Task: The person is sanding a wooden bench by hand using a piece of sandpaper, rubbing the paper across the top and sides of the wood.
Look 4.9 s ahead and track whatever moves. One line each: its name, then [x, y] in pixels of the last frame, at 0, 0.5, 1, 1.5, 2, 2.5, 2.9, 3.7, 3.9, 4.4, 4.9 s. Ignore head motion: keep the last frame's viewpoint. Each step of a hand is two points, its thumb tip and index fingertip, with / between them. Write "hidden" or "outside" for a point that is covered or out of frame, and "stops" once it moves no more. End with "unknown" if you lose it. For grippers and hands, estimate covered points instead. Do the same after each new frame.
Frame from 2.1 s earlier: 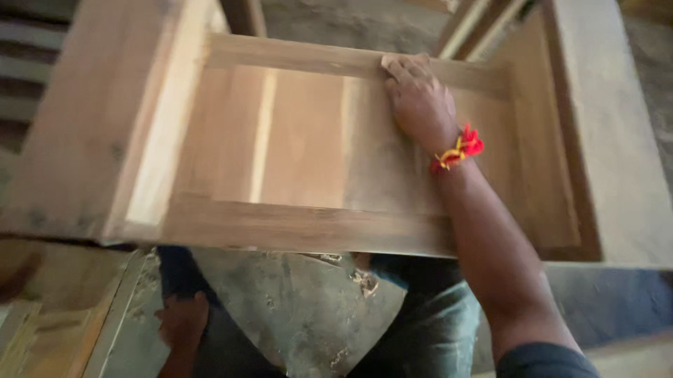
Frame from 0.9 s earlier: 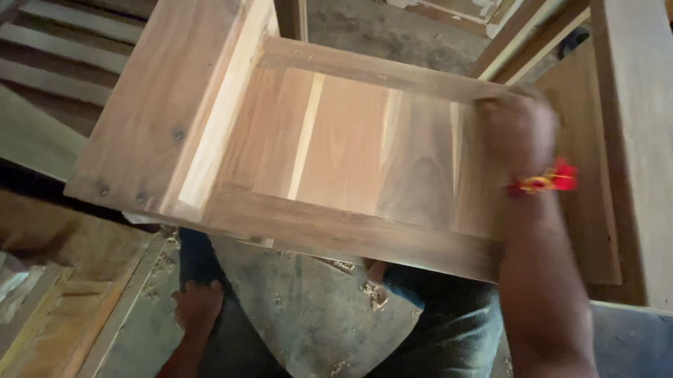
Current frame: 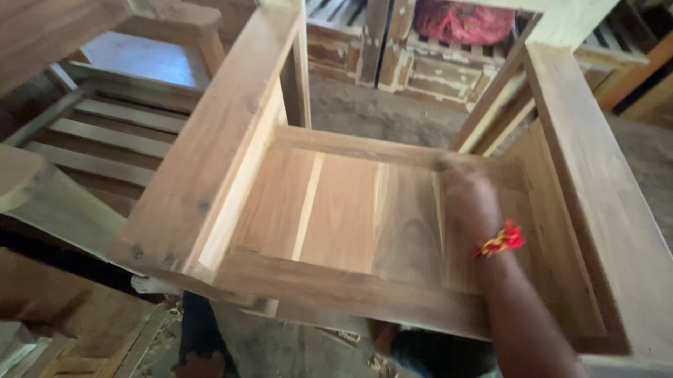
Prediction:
piece of brown sandpaper: [454, 160] [469, 162] [488, 150] [473, 171] [454, 167] [451, 167] [452, 169] [496, 167] [422, 166] [451, 159] [476, 160]
right hand: [453, 183]/[452, 172] [455, 177]/[462, 168] [480, 176]/[489, 163] [468, 192]/[470, 177] [445, 181]/[452, 171] [438, 184]/[443, 174] [444, 187]/[445, 180] [478, 176]/[483, 179] [426, 186]/[424, 178] [445, 175]/[443, 170] [468, 169]/[467, 164]

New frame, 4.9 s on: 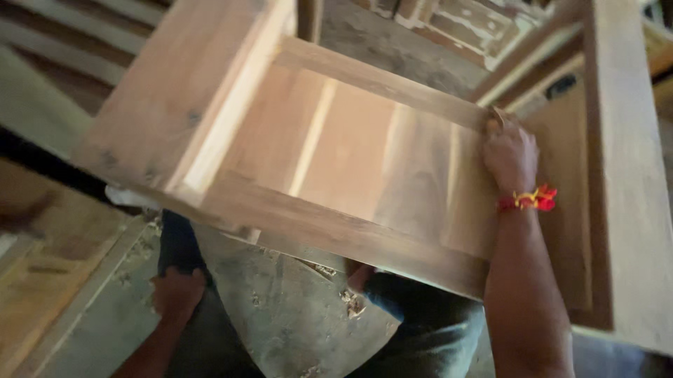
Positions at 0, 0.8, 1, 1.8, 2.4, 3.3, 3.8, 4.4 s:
piece of brown sandpaper: [497, 117] [433, 98] [461, 111] [403, 80] [321, 54] [358, 78] [342, 78] [405, 102]
right hand: [487, 125]/[485, 120] [428, 111]/[419, 102] [442, 117]/[439, 108] [389, 98]/[386, 89] [320, 75]/[314, 55] [353, 109]/[349, 101] [336, 106]/[336, 104] [399, 123]/[393, 103]

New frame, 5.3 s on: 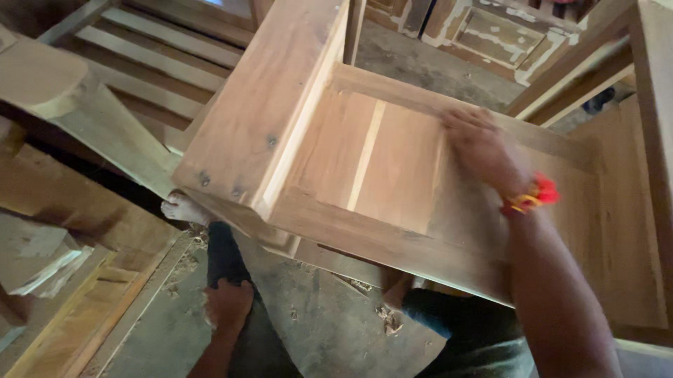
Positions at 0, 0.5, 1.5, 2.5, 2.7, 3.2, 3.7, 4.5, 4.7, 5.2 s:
piece of brown sandpaper: [459, 113] [477, 123] [494, 116] [498, 117] [496, 118] [489, 117] [487, 116] [432, 109] [389, 88] [485, 123]
right hand: [449, 133]/[443, 122] [469, 141]/[465, 124] [485, 140]/[485, 117] [477, 138]/[484, 123] [477, 144]/[485, 128] [484, 135]/[481, 128] [483, 141]/[479, 120] [427, 127]/[423, 116] [373, 112]/[367, 102] [477, 130]/[472, 132]

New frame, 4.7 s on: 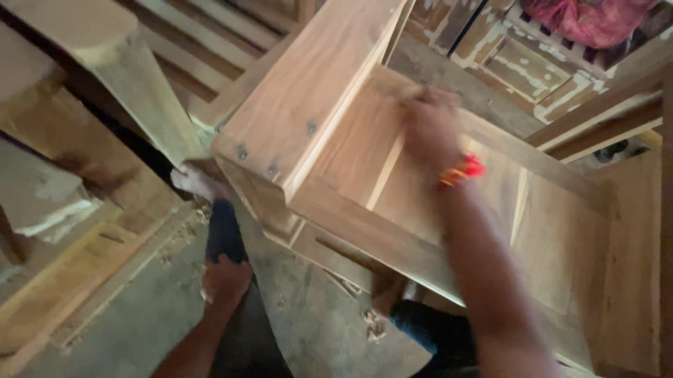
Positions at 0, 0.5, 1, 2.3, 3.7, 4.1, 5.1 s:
piece of brown sandpaper: [429, 96] [515, 147] [390, 76] [473, 127] [455, 128] [405, 96] [433, 109]
right hand: [408, 115]/[404, 105] [504, 153]/[499, 154] [381, 100]/[382, 93] [460, 145]/[454, 125] [442, 146]/[440, 125] [393, 117]/[390, 101] [423, 120]/[421, 111]

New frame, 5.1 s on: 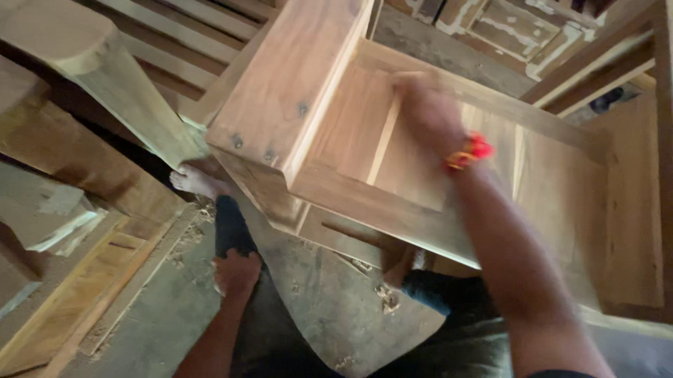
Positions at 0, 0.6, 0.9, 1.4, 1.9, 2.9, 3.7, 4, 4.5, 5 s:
piece of brown sandpaper: [414, 79] [458, 98] [518, 119] [549, 132] [567, 148] [473, 105] [411, 83] [473, 104] [467, 104] [461, 104]
right hand: [406, 91]/[403, 83] [445, 113]/[443, 104] [507, 136]/[508, 135] [540, 147]/[547, 151] [552, 138]/[556, 137] [463, 125]/[463, 121] [401, 106]/[398, 97] [469, 129]/[466, 118] [430, 125]/[426, 115] [439, 124]/[435, 112]

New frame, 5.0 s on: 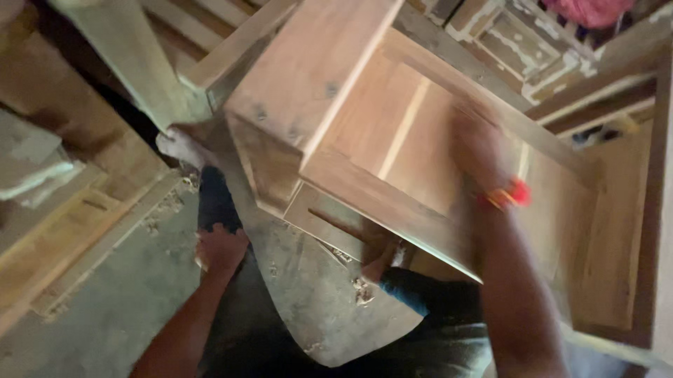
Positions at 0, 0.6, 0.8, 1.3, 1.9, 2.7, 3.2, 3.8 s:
piece of brown sandpaper: [473, 107] [384, 56] [453, 96] [427, 87] [558, 170] [570, 183] [492, 124] [477, 111]
right hand: [449, 124]/[446, 111] [371, 78]/[373, 62] [435, 120]/[432, 105] [410, 119]/[408, 115] [542, 178]/[542, 176] [558, 192]/[558, 196] [465, 144]/[471, 131] [454, 132]/[458, 117]

